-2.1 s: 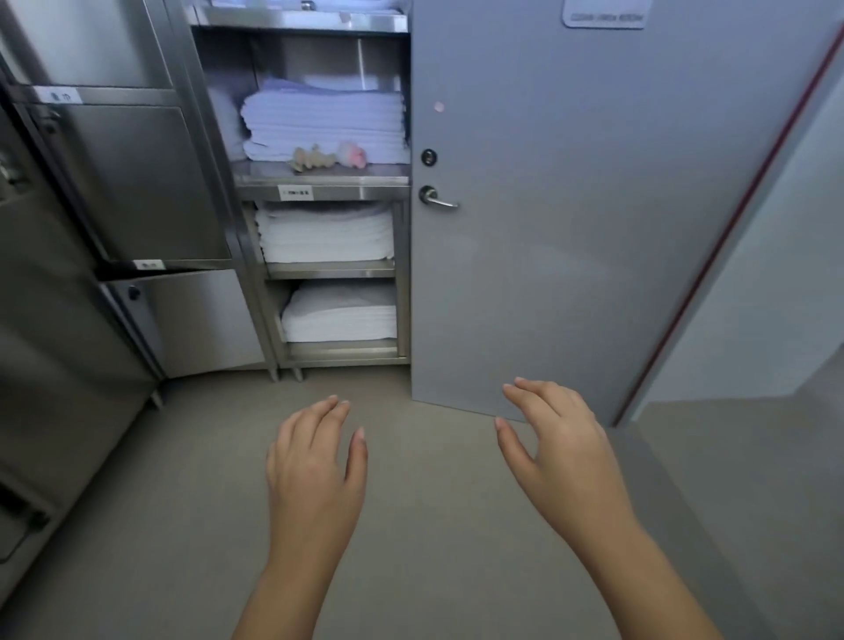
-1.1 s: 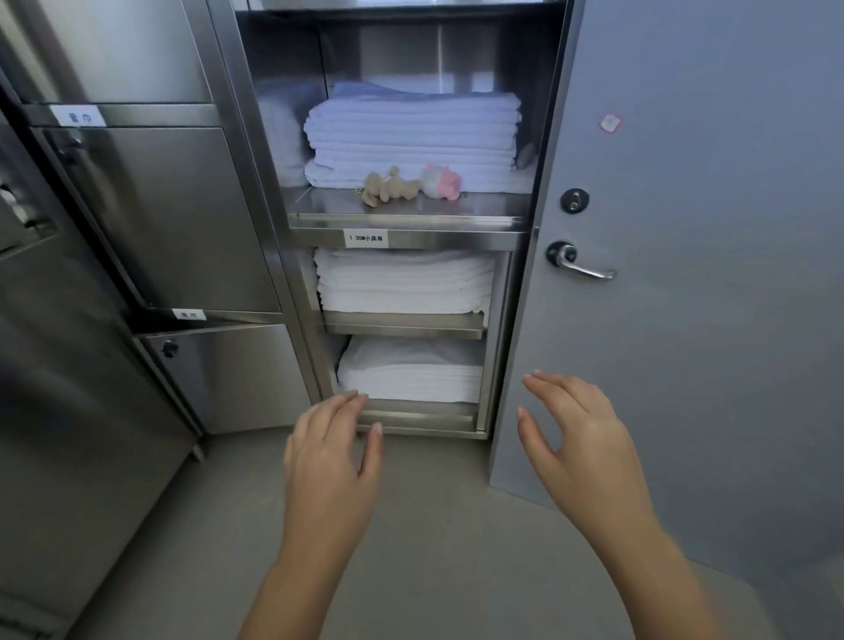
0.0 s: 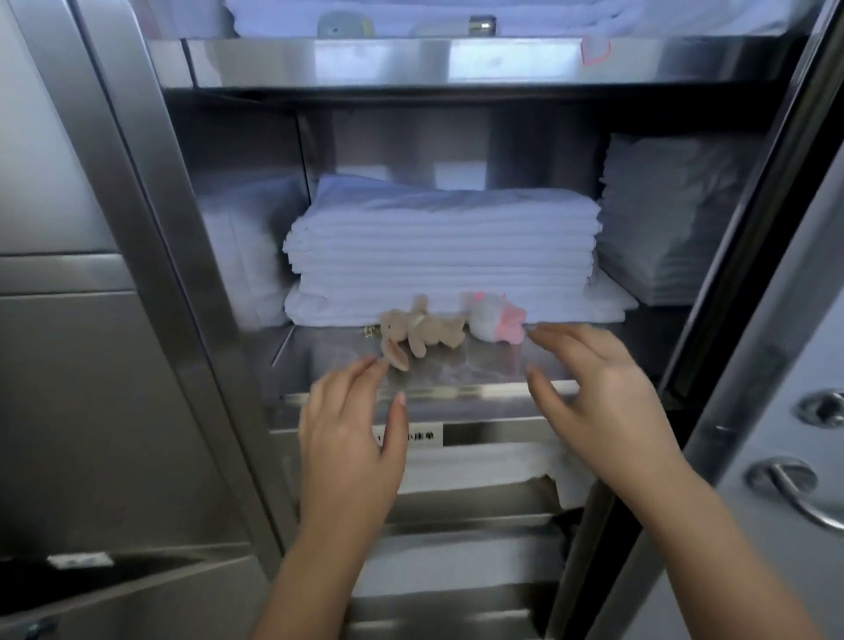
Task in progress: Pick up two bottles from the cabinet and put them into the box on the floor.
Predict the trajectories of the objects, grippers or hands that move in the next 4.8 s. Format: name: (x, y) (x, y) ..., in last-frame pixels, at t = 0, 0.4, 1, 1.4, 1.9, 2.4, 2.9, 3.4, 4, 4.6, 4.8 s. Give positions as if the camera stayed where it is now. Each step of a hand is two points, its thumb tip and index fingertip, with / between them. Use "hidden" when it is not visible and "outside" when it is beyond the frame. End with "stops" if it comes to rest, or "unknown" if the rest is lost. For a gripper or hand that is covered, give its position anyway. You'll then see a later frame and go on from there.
small rounded blue, yellow and white bottle: (346, 26) (346, 26) (346, 26) (346, 26) (349, 28) (350, 7) (360, 39) (402, 263) (598, 461) hidden hidden
white bottle with silver cap: (456, 28) (456, 28) (456, 28) (456, 28) (451, 26) (457, 16) (476, 17) (489, 238) (712, 446) hidden hidden
left hand: (399, 392)/(386, 360) (398, 192)/(388, 164) (367, 6)/outside (352, 10)/outside (373, 38)/(374, 10) (379, 18)/outside (394, 52)/(370, 5) (429, 273)/(417, 232) (630, 492)/(617, 439) unknown
right hand: (533, 364)/(532, 336) (520, 177)/(520, 154) (486, 19)/outside (462, 15)/outside (455, 34)/(444, 13) (466, 28)/(458, 5) (482, 45)/outside (490, 274)/(500, 230) (699, 486)/(731, 446) unknown

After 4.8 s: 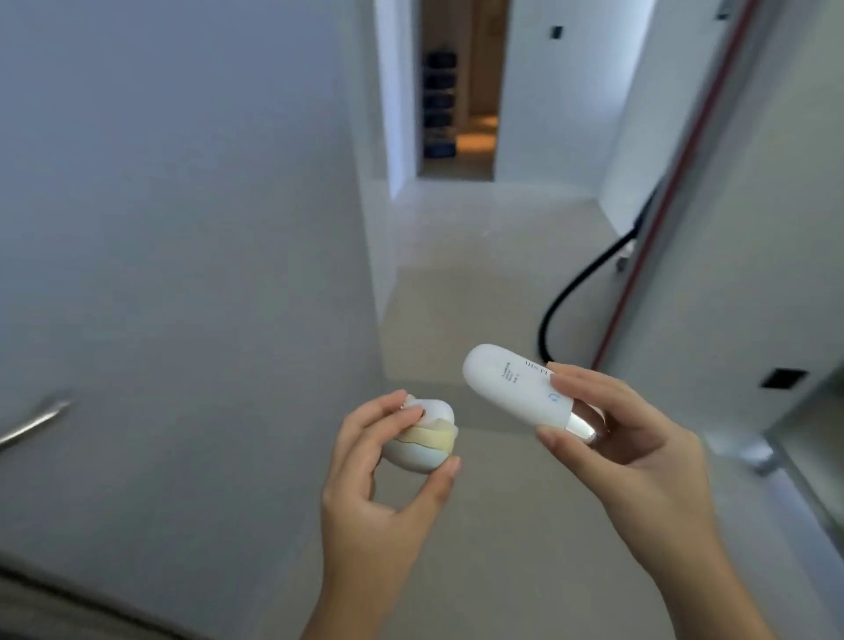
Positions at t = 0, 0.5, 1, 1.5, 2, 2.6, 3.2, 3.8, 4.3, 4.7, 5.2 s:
small rounded blue, yellow and white bottle: (422, 435) (781, 426) outside (830, 276) outside outside (792, 328) (680, 418) (651, 438) (643, 441) (642, 441)
white bottle with silver cap: (530, 392) outside outside outside outside outside (842, 320) (709, 436) (671, 460) (658, 459) (653, 459)
left hand: (454, 463)/(430, 406) outside/(823, 404) outside outside outside outside (819, 322)/(794, 318) (691, 418)/(685, 408) (664, 438)/(653, 430) (656, 441)/(646, 434) (654, 442)/(644, 434)
right hand: (533, 442)/(545, 391) outside outside outside outside outside outside (715, 443)/(711, 431) (674, 465)/(674, 456) (663, 466)/(662, 455) (655, 467)/(658, 454)

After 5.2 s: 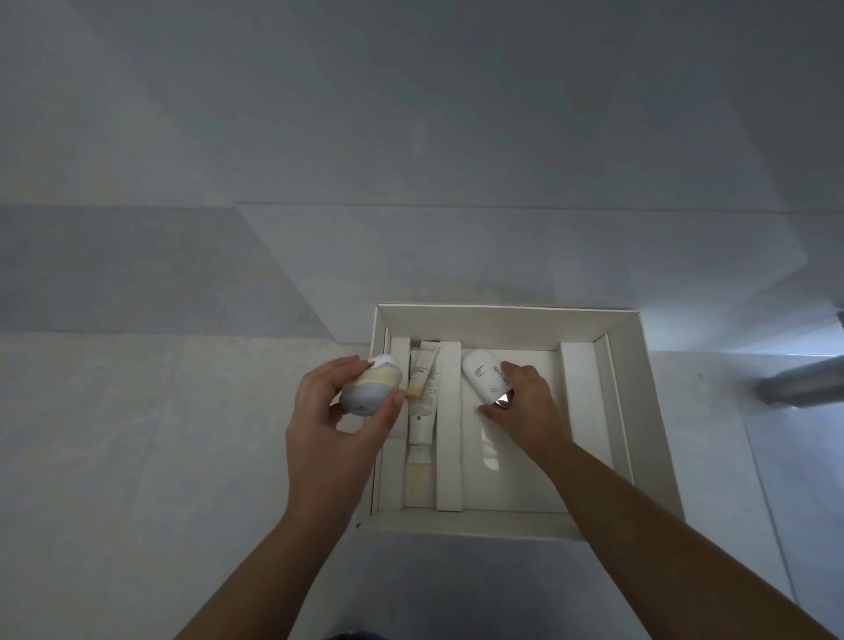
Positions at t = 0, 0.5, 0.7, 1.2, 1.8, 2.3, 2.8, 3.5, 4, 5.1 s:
small rounded blue, yellow and white bottle: (372, 385) (356, 403) (352, 407) (414, 417) (476, 443) (496, 441) (487, 440) (487, 439) (519, 456) (519, 456)
left hand: (400, 399)/(374, 362) (386, 418)/(359, 378) (383, 421)/(355, 380) (447, 437)/(414, 391) (499, 468)/(466, 408) (429, 463)/(398, 414) (385, 467)/(356, 423) (407, 469)/(383, 424) (443, 449)/(410, 400) unknown
right hand: (480, 405)/(502, 363) (496, 414)/(498, 399) (483, 419)/(493, 404) (489, 397)/(495, 373) (484, 438)/(476, 420) (504, 446)/(502, 424) (506, 443)/(505, 431) (502, 434)/(510, 428) (607, 448)/(602, 425) unknown

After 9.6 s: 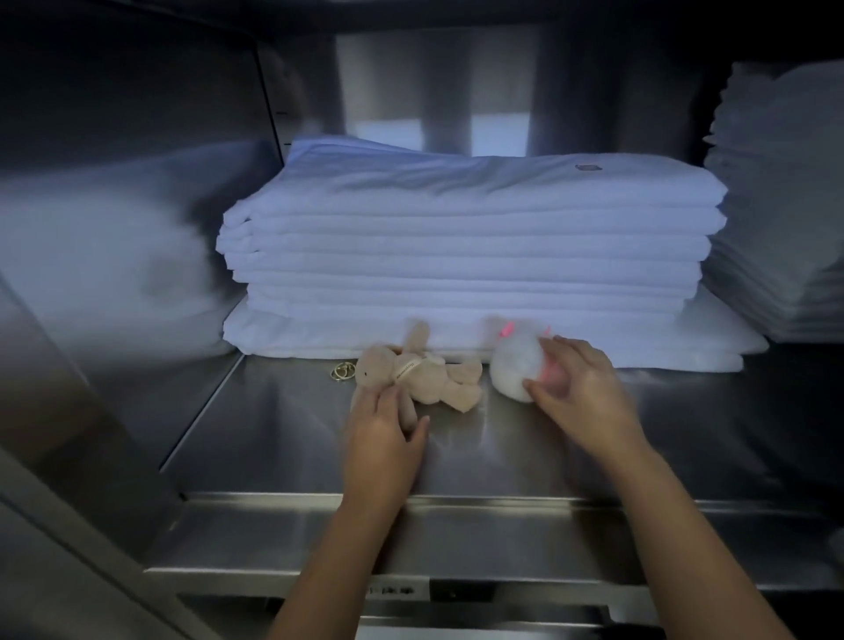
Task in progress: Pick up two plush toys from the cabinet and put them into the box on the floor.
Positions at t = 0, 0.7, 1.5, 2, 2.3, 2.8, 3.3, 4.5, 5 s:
beige plush rabbit: (414, 376) (404, 403) (395, 414) (389, 418) (392, 410) (384, 441) outside hidden hidden
white and pink fluffy plush toy: (529, 366) (517, 378) (495, 378) (491, 380) (488, 394) (510, 454) outside hidden hidden
left hand: (422, 417)/(401, 389) (361, 431)/(375, 417) (421, 409)/(371, 383) (405, 430)/(379, 387) (425, 425)/(386, 385) (406, 468)/(371, 413) outside unknown
right hand: (529, 386)/(542, 341) (517, 398)/(523, 346) (471, 389)/(487, 332) (472, 401)/(484, 341) (470, 417)/(482, 352) (485, 478)/(512, 404) outside unknown

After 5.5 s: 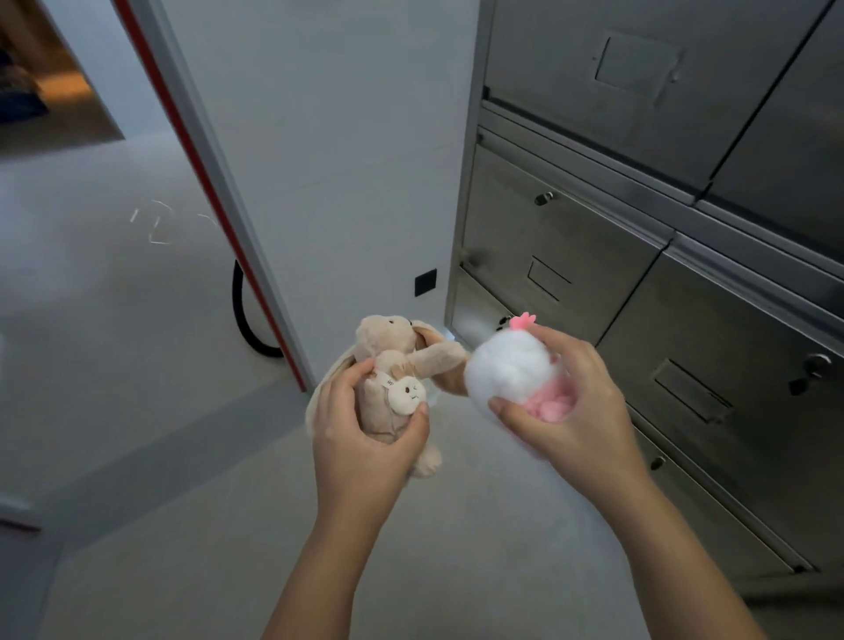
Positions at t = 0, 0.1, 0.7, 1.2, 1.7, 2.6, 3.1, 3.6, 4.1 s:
beige plush rabbit: (390, 385) (398, 363) (442, 249) (387, 232) (377, 296) (396, 383) stops
white and pink fluffy plush toy: (517, 377) (516, 343) (511, 209) (445, 206) (427, 271) (424, 366) (420, 370) (424, 371) (420, 377)
left hand: (430, 406)/(386, 360) (429, 381)/(390, 339) (470, 254)/(430, 236) (409, 236)/(378, 223) (395, 296)/(368, 292) (406, 385)/(394, 379) (404, 381)/(395, 380) (406, 383)/(396, 381) (391, 391)/(382, 386)
right hand: (494, 407)/(516, 332) (495, 372)/(511, 299) (503, 233)/(502, 180) (440, 229)/(438, 184) (423, 286)/(419, 256) (420, 376)/(420, 354) (415, 378)/(418, 358) (419, 381)/(421, 360) (417, 388)/(415, 367)

